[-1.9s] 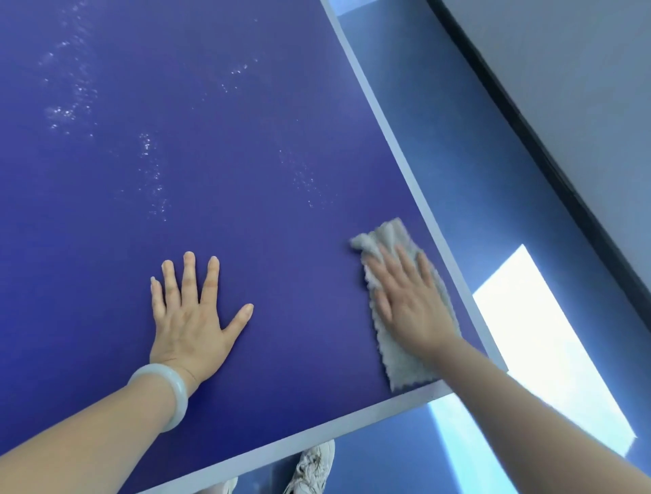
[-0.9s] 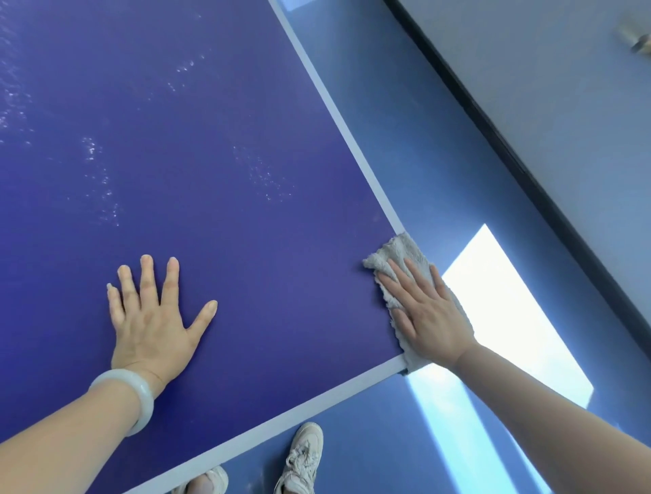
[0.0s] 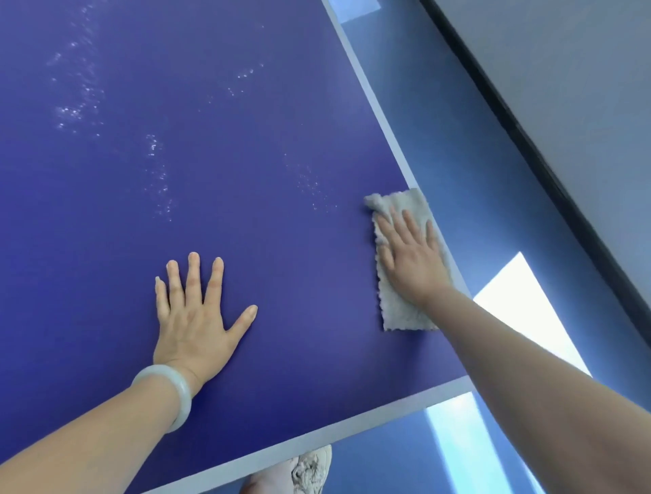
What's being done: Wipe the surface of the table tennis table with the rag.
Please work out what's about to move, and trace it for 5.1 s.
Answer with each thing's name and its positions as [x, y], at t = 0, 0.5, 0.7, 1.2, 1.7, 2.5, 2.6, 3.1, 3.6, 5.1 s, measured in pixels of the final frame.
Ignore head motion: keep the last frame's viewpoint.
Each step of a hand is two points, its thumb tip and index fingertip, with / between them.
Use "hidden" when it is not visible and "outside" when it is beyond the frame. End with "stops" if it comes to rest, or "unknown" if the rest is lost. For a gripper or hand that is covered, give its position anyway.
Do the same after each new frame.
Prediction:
light gray rag: [409, 262] [415, 235] [354, 286] [355, 290] [400, 262] [428, 274] [419, 270] [379, 216] [327, 196] [330, 171]
left hand: [251, 305]/[214, 263] [249, 306]/[213, 267] [249, 307]/[213, 268] [248, 306]/[213, 267] [288, 299]/[251, 277] [316, 289]/[270, 282] [316, 289]/[270, 282] [316, 289]/[271, 285] [300, 317]/[263, 353] [299, 320]/[266, 348]
right hand: [385, 243]/[381, 214] [393, 213]/[397, 187] [325, 275]/[317, 243] [326, 279]/[324, 245] [372, 248]/[366, 216] [405, 287]/[375, 265] [397, 285]/[366, 268] [367, 239]/[335, 234] [311, 212]/[277, 208] [315, 186]/[281, 179]

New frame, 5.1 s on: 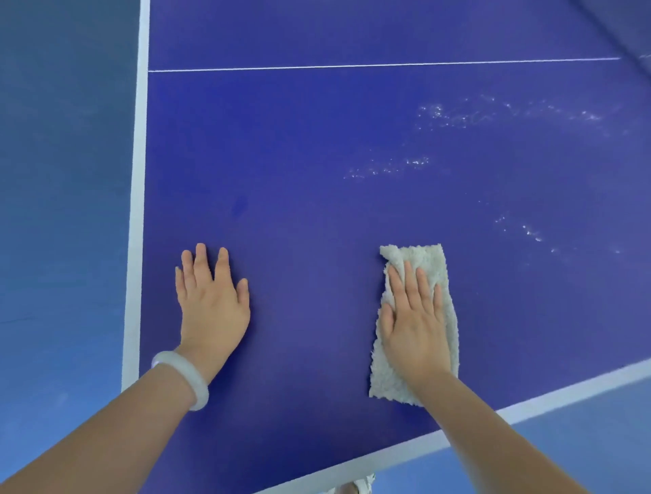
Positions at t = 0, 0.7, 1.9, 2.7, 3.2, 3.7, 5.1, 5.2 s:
light gray rag: [415, 324] [446, 311] [481, 303] [445, 312] [493, 292] [451, 249] [378, 173] [411, 161]
left hand: [243, 280]/[223, 251] [347, 267]/[326, 237] [351, 266]/[327, 236] [347, 265]/[327, 235] [348, 266]/[328, 237] [344, 266]/[326, 237] [306, 178]/[286, 161] [305, 179]/[285, 162]
right hand: [391, 303]/[397, 268] [421, 293]/[420, 260] [456, 292]/[444, 259] [422, 294]/[425, 259] [476, 268]/[491, 241] [439, 229]/[454, 204] [356, 165]/[346, 141] [393, 148]/[394, 127]

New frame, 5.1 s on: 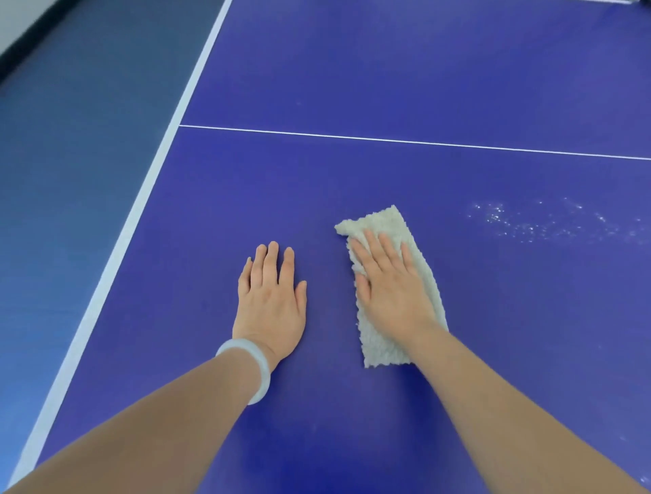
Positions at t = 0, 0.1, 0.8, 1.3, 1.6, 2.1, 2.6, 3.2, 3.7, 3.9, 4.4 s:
light gray rag: [394, 286] [443, 276] [501, 370] [517, 348] [440, 234] [440, 229] [484, 249] [523, 259] [508, 290] [458, 349] [439, 469]
left hand: [298, 281]/[284, 251] [297, 282]/[282, 252] [329, 264]/[315, 246] [382, 243]/[364, 217] [381, 242]/[363, 217] [382, 241]/[362, 217] [384, 241]/[363, 217] [380, 242]/[362, 218] [380, 239]/[364, 215] [375, 237]/[365, 213] [379, 378]/[369, 332]
right hand: [366, 272]/[362, 237] [421, 256]/[430, 227] [485, 335]/[504, 304] [500, 318]/[509, 287] [418, 216]/[414, 189] [418, 210]/[425, 184] [468, 227]/[496, 210] [510, 235]/[545, 225] [496, 263]/[531, 251] [433, 324]/[452, 289] [402, 437]/[409, 384]

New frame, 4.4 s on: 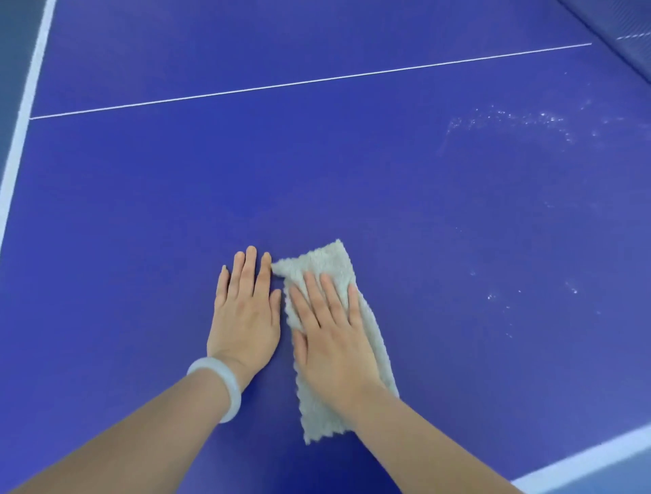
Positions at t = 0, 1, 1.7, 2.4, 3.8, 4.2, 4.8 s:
light gray rag: [336, 340] [365, 392] [458, 312] [470, 294] [444, 245] [440, 222] [430, 169]
left hand: [270, 287]/[261, 256] [269, 290]/[258, 259] [279, 274]/[269, 252] [313, 244]/[298, 217] [324, 235]/[306, 226] [366, 169]/[348, 150] [367, 166]/[349, 154]
right hand: [301, 327]/[300, 285] [328, 373]/[331, 326] [431, 296]/[431, 258] [450, 271]/[464, 242] [413, 232]/[409, 200] [410, 210]/[404, 180] [407, 152]/[402, 131]

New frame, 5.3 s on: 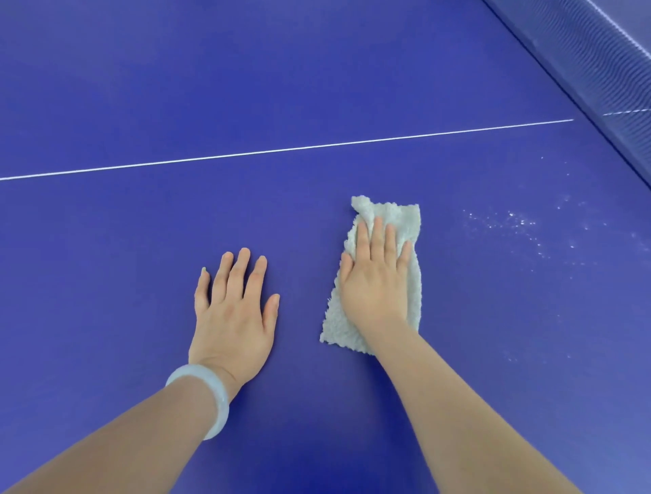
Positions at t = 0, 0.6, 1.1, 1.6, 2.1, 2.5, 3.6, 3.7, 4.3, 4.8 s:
light gray rag: [376, 276] [412, 270] [404, 308] [383, 368] [449, 412] outside outside outside outside outside
left hand: [271, 295]/[256, 264] [271, 296]/[254, 265] [269, 294]/[254, 261] [270, 294]/[255, 260] [276, 349]/[266, 308] [300, 426]/[290, 370] outside outside outside outside
right hand: [352, 255]/[369, 223] [391, 242]/[425, 224] [380, 281]/[417, 260] [358, 341]/[393, 308] [416, 384]/[446, 344] outside/[374, 448] outside outside outside outside

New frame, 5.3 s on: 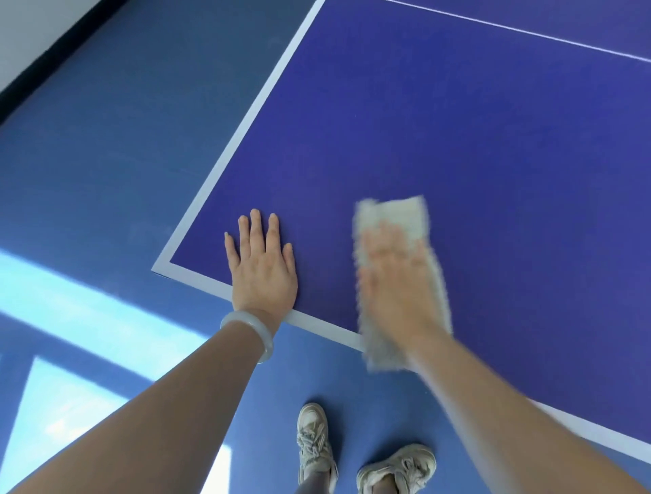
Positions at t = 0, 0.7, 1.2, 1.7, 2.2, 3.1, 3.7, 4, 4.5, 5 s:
light gray rag: [400, 283] [339, 274] [389, 300] [497, 324] [593, 361] outside outside outside outside outside
left hand: [284, 243]/[268, 218] [204, 238]/[189, 215] [207, 241]/[183, 219] [406, 277]/[391, 242] [437, 270]/[424, 241] [634, 287]/[607, 248] [636, 287]/[611, 247] [622, 286]/[604, 249] outside outside
right hand: [371, 266]/[376, 220] [308, 276]/[294, 242] [354, 294]/[353, 256] [465, 304]/[467, 266] [560, 331]/[567, 294] outside outside outside outside outside

